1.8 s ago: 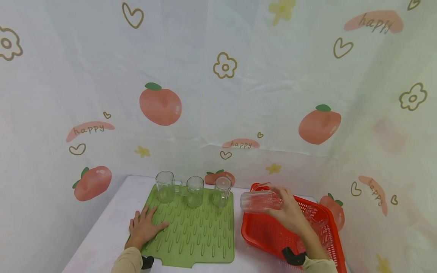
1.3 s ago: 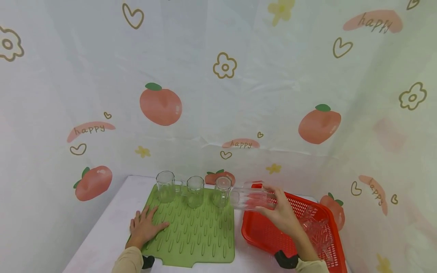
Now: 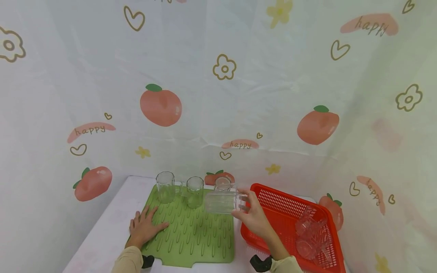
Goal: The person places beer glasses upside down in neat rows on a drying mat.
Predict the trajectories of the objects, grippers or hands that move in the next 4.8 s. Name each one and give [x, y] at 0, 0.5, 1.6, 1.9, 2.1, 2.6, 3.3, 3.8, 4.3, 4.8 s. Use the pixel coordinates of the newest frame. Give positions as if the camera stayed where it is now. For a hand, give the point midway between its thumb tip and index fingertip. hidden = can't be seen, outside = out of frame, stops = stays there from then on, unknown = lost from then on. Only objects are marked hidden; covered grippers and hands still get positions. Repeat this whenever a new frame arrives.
clear glass beer mug: [224, 202] [214, 204] [198, 210] [197, 210] [196, 210] [196, 211] [195, 206] [193, 206] stops
right hand: [232, 202] [223, 202] [207, 207] [206, 208] [205, 209] [205, 209] [205, 205] [203, 205] [202, 206] [200, 208]

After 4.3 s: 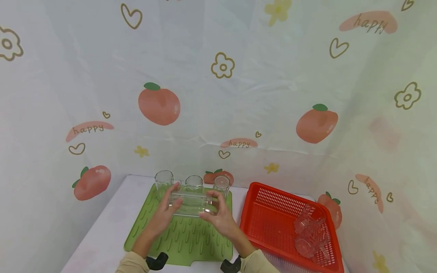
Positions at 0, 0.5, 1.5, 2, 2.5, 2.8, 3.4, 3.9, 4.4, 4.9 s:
clear glass beer mug: [190, 206] [189, 207] [183, 209] [180, 208] [174, 208] [170, 208] [164, 212] stops
left hand: [176, 192] [179, 194] [176, 197] [174, 198] [172, 200] [171, 201] [167, 205] [166, 208] [164, 205] [164, 204]
right hand: [200, 205] [199, 207] [203, 209] [208, 209] [220, 208] [227, 208] [236, 206] [244, 206] [250, 205] [259, 204]

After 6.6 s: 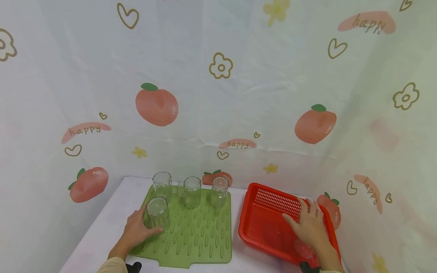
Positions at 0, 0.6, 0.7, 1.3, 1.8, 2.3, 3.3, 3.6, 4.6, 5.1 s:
clear glass beer mug: [309, 243] [309, 243] [309, 243] [309, 243] [308, 242] [306, 241] [302, 231] [299, 228] [280, 214] [273, 208]
left hand: [150, 218] [150, 224] [149, 225] [150, 228] stops
right hand: [290, 209] [297, 213] [297, 214] [298, 222] [304, 230] [304, 230] [300, 222] [297, 220] [285, 206] [283, 202]

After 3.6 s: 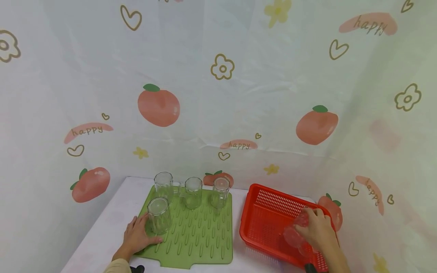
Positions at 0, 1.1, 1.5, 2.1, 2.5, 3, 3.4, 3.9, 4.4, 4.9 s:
clear glass beer mug: [300, 228] [282, 214] [275, 208] [269, 206] [266, 204] [262, 203] [255, 204] [244, 203] [235, 203] [227, 203]
right hand: [298, 221] [287, 207] [284, 203] [280, 201] [278, 200] [274, 200] [267, 201] [256, 201] [247, 200] [239, 199]

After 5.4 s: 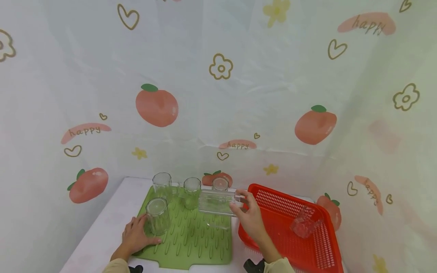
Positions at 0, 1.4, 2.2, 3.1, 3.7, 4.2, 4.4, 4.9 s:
clear glass beer mug: [219, 203] [204, 202] [199, 205] [196, 204] [194, 209] [195, 210] [194, 208] [194, 206]
left hand: [151, 229] [144, 219] [148, 183] [184, 193] [187, 199] [188, 201] [190, 201] [192, 202]
right hand: [231, 200] [216, 199] [211, 200] [207, 200] [202, 209] [205, 210] [210, 208] [220, 204]

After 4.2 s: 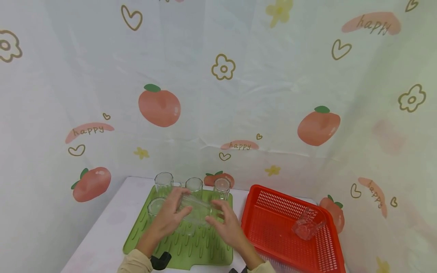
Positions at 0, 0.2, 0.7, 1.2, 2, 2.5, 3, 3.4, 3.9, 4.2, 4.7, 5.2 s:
clear glass beer mug: [196, 210] [196, 208] [195, 207] [193, 210] [192, 217] [190, 219] [187, 219] stops
left hand: [190, 202] [191, 202] [194, 202] [198, 209] [198, 213] [197, 212] [194, 206] [182, 195] [164, 192] [158, 197] [158, 208] [154, 213]
right hand: [206, 210] [211, 209] [222, 205] [231, 203] [233, 202] [232, 204] [237, 201] [244, 200] [256, 200] [263, 200] [277, 201] [290, 202]

